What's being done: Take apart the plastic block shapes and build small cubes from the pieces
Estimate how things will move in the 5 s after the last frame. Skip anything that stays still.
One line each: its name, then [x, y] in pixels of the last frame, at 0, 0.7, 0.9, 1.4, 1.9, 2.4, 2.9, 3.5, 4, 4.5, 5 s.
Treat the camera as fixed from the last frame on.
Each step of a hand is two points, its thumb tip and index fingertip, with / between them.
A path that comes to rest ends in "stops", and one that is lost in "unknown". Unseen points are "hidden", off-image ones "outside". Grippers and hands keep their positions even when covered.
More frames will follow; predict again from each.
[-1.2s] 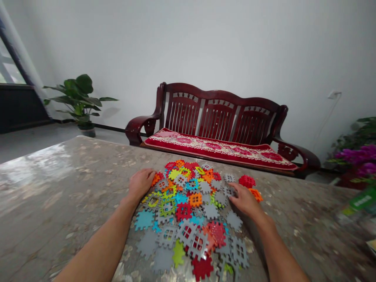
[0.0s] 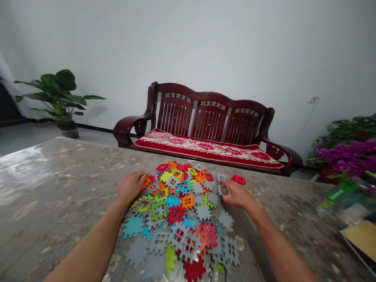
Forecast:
gray window block piece: [223, 190] [222, 177] [221, 177] [222, 177] [222, 177] [222, 177] [222, 177] [222, 177] [222, 177] hidden hidden
gray window block piece: [173, 182] [173, 182] [173, 182] [173, 182] [174, 185] [217, 185] [221, 190] [222, 193] [225, 189] [222, 176] [222, 178]
right hand: [226, 194]/[219, 181] [226, 180]/[219, 168] [223, 178]/[219, 167] [184, 187]/[176, 175] [177, 189]/[169, 177] [218, 191]/[216, 179] [224, 197]/[218, 185] [229, 199]/[220, 191] [231, 195]/[223, 178] [228, 178]/[223, 161] [219, 193]/[218, 180]

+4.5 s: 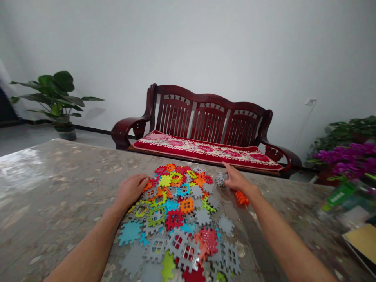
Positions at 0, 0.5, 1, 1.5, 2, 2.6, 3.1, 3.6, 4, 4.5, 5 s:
left hand: [148, 178]/[150, 180] [148, 178]/[150, 179] [152, 182]/[155, 179] [152, 184]/[155, 181] [150, 184]/[152, 182] [144, 179]/[147, 177] [142, 174]/[144, 174] [143, 175]/[146, 173] [177, 192]/[178, 188] outside/[201, 223] [202, 277]/[203, 218]
right hand: [228, 181]/[222, 163] [218, 197]/[217, 183] [214, 198]/[212, 189] [215, 204]/[212, 198] [215, 207]/[212, 200] [215, 208]/[212, 204] [209, 212]/[208, 196] [208, 203]/[209, 189] [212, 211]/[213, 203] [203, 227]/[204, 220] [202, 212]/[205, 219]

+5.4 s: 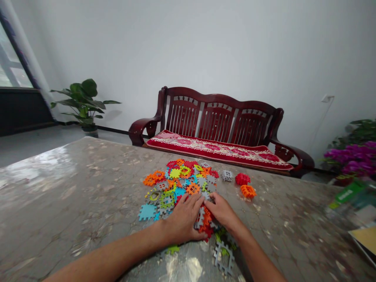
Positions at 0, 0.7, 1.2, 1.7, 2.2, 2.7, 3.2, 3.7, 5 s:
left hand: [207, 239]/[206, 200] [192, 186]/[196, 170] [186, 196]/[194, 175] [211, 242]/[213, 213] [212, 228]/[209, 213] [211, 220]/[213, 210] [209, 215]/[213, 216] [215, 222]/[216, 223] [201, 187]/[208, 179]
right hand: [203, 200]/[205, 199] [192, 175]/[191, 174] [211, 193]/[210, 179] [228, 266]/[219, 209] [223, 244]/[219, 208] [227, 231]/[220, 213] [232, 222]/[227, 203] [214, 187]/[214, 177] [231, 221]/[228, 203]

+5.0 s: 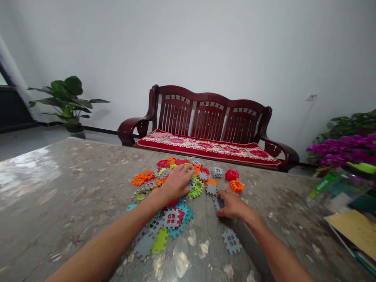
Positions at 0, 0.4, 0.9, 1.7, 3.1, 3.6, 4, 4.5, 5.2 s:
pile of colorful plastic block pieces: [170, 202] [170, 198] [170, 198] [170, 200] [169, 192] stops
lime green solid block piece: [160, 240] [160, 240] [160, 240] [160, 240] [160, 240] [160, 240] [160, 240] [160, 240] [151, 251]
left hand: [190, 184]/[197, 177] [237, 274]/[233, 244] [222, 253]/[224, 231] [172, 185]/[174, 172] [165, 234]/[173, 204] [159, 221]/[170, 195] [162, 188]/[174, 168] [165, 185]/[172, 167] [149, 265]/[162, 214]
right hand: [220, 215]/[217, 199] [224, 217]/[219, 201] [218, 209]/[213, 194] [197, 184]/[194, 176] [168, 214]/[173, 201] [160, 206]/[162, 197] [162, 179]/[164, 173] [180, 175]/[179, 165] [164, 257]/[165, 224]

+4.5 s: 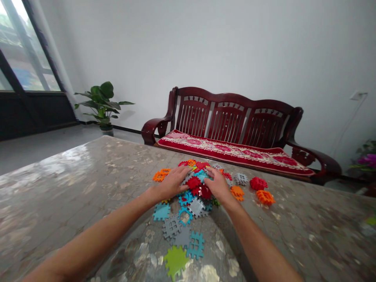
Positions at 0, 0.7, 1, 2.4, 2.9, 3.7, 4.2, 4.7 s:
pile of colorful plastic block pieces: [192, 194] [191, 193] [192, 192] [193, 186] [190, 190] [193, 190] [194, 186] [194, 183]
lime green solid block piece: [176, 260] [181, 256] [178, 260] [183, 247] [183, 247] [185, 243] [193, 226] [198, 211]
left hand: [189, 188]/[196, 169] [177, 271]/[187, 218] [184, 262]/[185, 227] [187, 209]/[195, 197] [187, 185]/[192, 170] [172, 230]/[175, 212] [183, 223]/[185, 213] [189, 215]/[189, 202]
right hand: [204, 179]/[202, 169] [192, 266]/[190, 229] [194, 251]/[194, 229] [198, 208]/[201, 196] [206, 185]/[205, 178] [184, 263]/[189, 231] [198, 228]/[195, 227] [199, 216]/[199, 215]

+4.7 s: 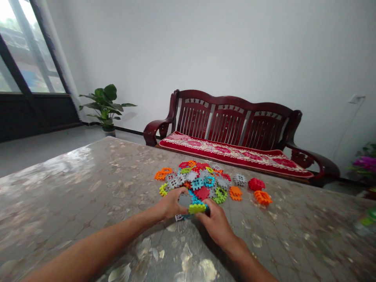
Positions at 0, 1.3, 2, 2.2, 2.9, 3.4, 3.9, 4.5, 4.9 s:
lime green solid block piece: [197, 208] [209, 178] stops
left hand: [189, 212]/[189, 200] [172, 164]/[173, 163] [172, 167]/[174, 167] [172, 170]/[174, 168] [169, 169]/[172, 170] stops
right hand: [198, 214]/[198, 213] [219, 185]/[215, 179] [224, 186]/[222, 180] [225, 188]/[224, 180] [227, 196]/[223, 191] [220, 197]/[217, 190] [233, 189]/[230, 181] [231, 195]/[233, 185] [233, 192]/[237, 183]

